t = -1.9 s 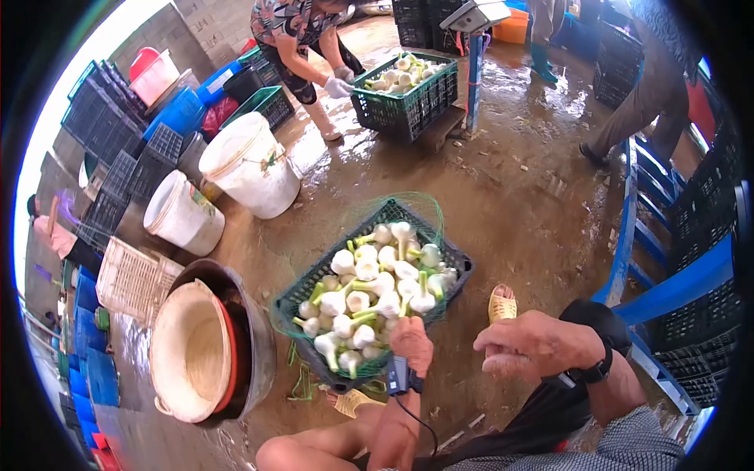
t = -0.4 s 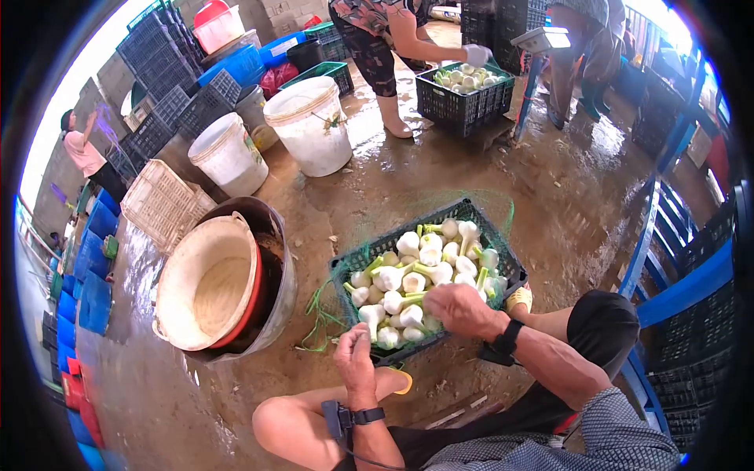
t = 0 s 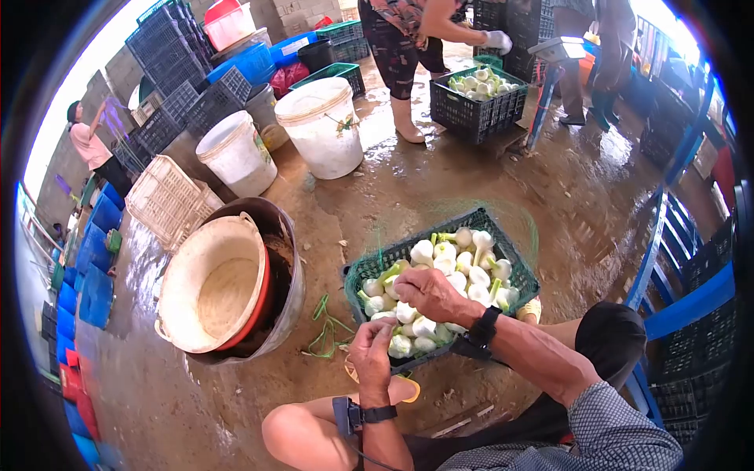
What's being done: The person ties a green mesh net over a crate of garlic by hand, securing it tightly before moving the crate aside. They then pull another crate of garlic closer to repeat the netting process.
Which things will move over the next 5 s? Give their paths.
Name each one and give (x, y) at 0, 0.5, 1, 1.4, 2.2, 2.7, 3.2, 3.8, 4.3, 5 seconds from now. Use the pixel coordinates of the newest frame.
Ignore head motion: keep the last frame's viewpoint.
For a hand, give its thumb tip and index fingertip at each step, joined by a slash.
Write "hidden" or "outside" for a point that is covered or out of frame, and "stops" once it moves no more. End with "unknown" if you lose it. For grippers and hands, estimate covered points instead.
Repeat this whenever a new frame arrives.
green mesh net: (436, 278) (425, 276) (429, 273) (429, 271) (439, 262) (437, 266) (431, 265) (431, 269) (435, 266) (446, 263)
left hand: (385, 328)/(389, 326) (367, 327)/(369, 327) (387, 326)/(389, 325) (379, 329)/(377, 321) (404, 312)/(410, 310) (401, 310)/(408, 310) (400, 310)/(407, 310) (399, 309)/(406, 308) (395, 300)/(402, 297) (419, 292)/(417, 285)
right hand: (401, 286)/(405, 289) (400, 319)/(400, 300) (404, 316)/(388, 297) (403, 313)/(403, 309) (403, 296)/(399, 292) (414, 278)/(408, 277) (421, 265)/(401, 257) (418, 274)/(419, 270) (419, 293)/(421, 291) (416, 268)/(421, 277)

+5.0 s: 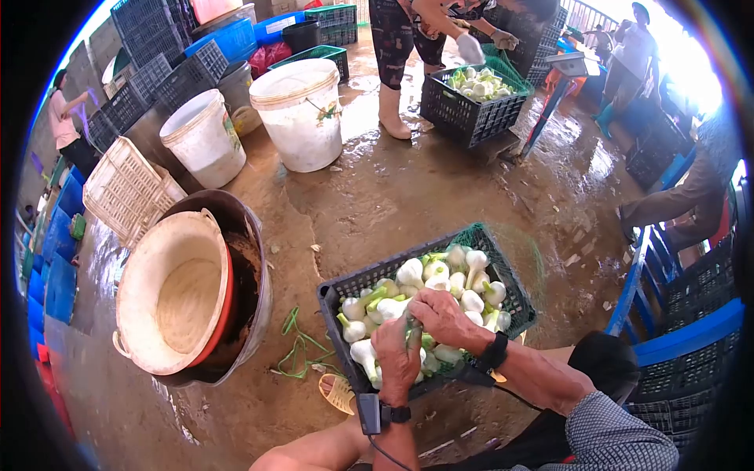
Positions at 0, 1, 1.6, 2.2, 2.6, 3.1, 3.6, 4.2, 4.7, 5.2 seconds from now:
green mesh net: (448, 297) (441, 298) (441, 300) (460, 294) (465, 296) (468, 296) (467, 297) (464, 289) (465, 300) (449, 292)
left hand: (415, 328)/(412, 319) (382, 314)/(397, 323) (385, 316)/(397, 325) (433, 328)/(416, 302) (434, 320)/(423, 303) (432, 316)/(421, 303) (421, 305)/(430, 312) (423, 304)/(431, 312) (415, 314)/(425, 324) (401, 288)/(412, 304)
right hand: (413, 303)/(418, 311) (424, 314)/(423, 309) (435, 317)/(436, 310) (417, 309)/(424, 306) (427, 325)/(423, 317) (420, 322)/(421, 316) (569, 235)/(568, 227) (514, 233)/(506, 237) (504, 255)/(495, 258) (486, 228)/(478, 231)

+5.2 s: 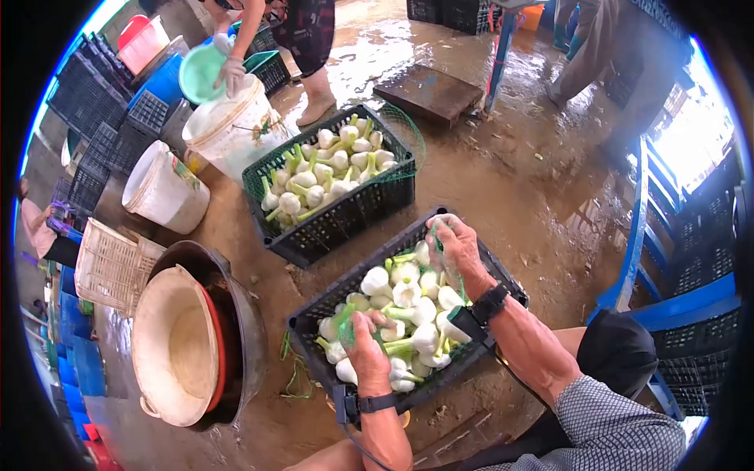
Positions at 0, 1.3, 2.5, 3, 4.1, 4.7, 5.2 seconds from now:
green mesh net: (406, 309) (387, 335) (399, 318) (402, 314) (402, 316) (398, 314) (390, 324)
left hand: (352, 315)/(370, 328) (348, 325)/(364, 332) (390, 308)/(392, 292) (403, 313)/(398, 293) (400, 308)/(407, 304) (400, 307)/(404, 300) (409, 313)/(403, 304)
right hand: (437, 222)/(429, 228) (419, 339)/(402, 302) (398, 303)/(388, 301) (397, 303)/(391, 302) (444, 280)/(440, 261) (407, 301)/(405, 298) (384, 319)/(384, 313)

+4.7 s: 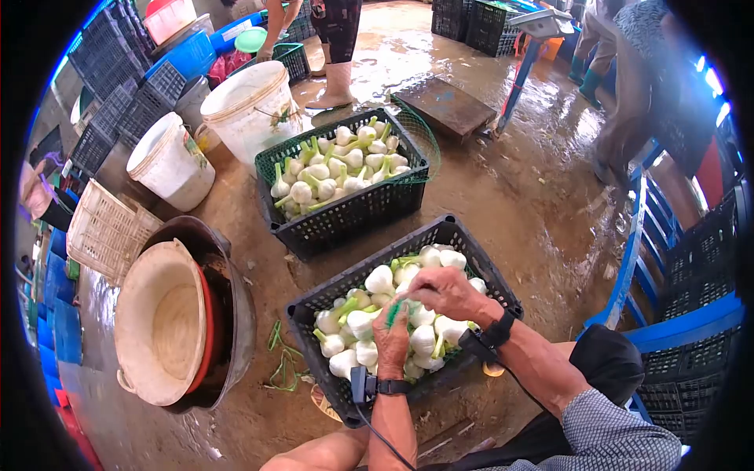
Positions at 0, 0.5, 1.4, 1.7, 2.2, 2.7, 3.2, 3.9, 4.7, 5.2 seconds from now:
green mesh net: (403, 311) (394, 320) (409, 323) (424, 315) (416, 308) (432, 318) (428, 324) (400, 318) (403, 316) (396, 310)
left hand: (405, 305)/(409, 298) (412, 311)/(407, 303) (419, 309)/(417, 308) (434, 304)/(425, 304) (428, 297)/(427, 303) (441, 313)/(434, 310) (439, 320)/(432, 318) (408, 306)/(419, 313) (376, 300)/(392, 315) (391, 295)/(402, 313)
right hand: (414, 297)/(412, 295) (390, 314)/(390, 307) (431, 313)/(421, 300) (440, 311)/(434, 300) (438, 306)/(433, 298) (414, 283)/(415, 283) (399, 291)/(401, 295) (413, 290)/(411, 286) (428, 282)/(420, 283) (433, 271)/(428, 273)

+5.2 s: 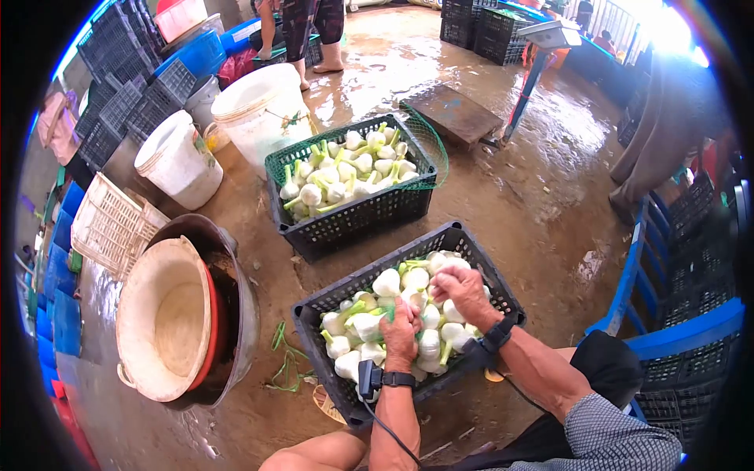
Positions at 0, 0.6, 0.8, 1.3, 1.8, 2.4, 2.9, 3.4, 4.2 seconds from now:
green mesh net: (403, 313) (403, 317) (405, 318) (403, 320) (406, 328) (410, 323) (405, 354) (451, 306) (402, 344)
green tying string: (286, 367) (286, 367) (286, 367) (286, 367) (286, 367) (286, 367) (286, 367) (283, 370) (273, 375)
left hand: (398, 298)/(408, 316) (404, 301)/(415, 323) (408, 304)/(420, 324) (405, 307)/(417, 329) (407, 315)/(424, 329) (414, 311)/(430, 320) (403, 336)/(403, 334) (364, 400)/(368, 401) (395, 323)/(403, 331)
right hand: (440, 276)/(434, 278) (436, 267)/(428, 262) (436, 268)/(428, 260) (437, 267)/(432, 260) (458, 299)/(457, 286) (446, 311)/(443, 305) (277, 363)/(280, 361) (292, 386)/(293, 385) (264, 370)/(264, 371)

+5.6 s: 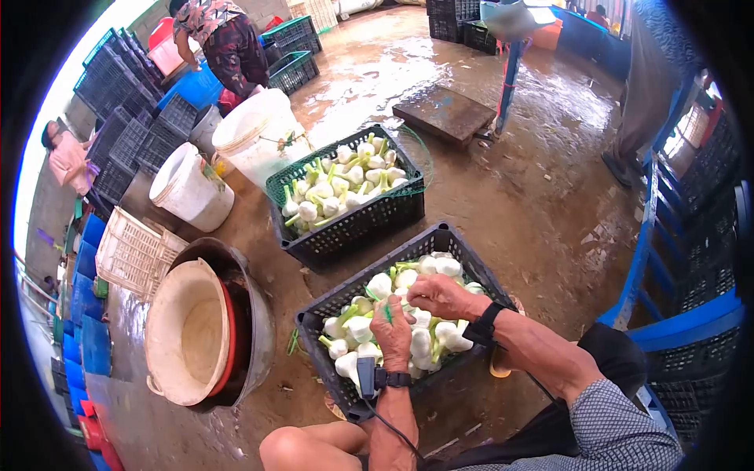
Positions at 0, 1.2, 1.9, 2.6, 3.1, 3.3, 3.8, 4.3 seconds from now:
green mesh net: (391, 313) (413, 298) (426, 312) (418, 320) (417, 318) (415, 315) (405, 310) (398, 310)
green tying string: (406, 304) (375, 337) (423, 301) (377, 291) (380, 285) (373, 261) (396, 267) (421, 287)
left hand: (393, 296)/(404, 302) (424, 293)/(409, 303) (430, 312)/(423, 312) (428, 319)/(422, 311) (426, 316)/(423, 310) (428, 330)/(425, 329) (416, 310)/(415, 311) (400, 299)/(407, 307)
right hand: (414, 303)/(414, 301) (335, 373)/(338, 377) (460, 312)/(462, 320) (376, 302)/(382, 300) (385, 289)/(375, 286) (388, 278)/(381, 273) (407, 283)/(409, 280) (432, 289)/(440, 284)

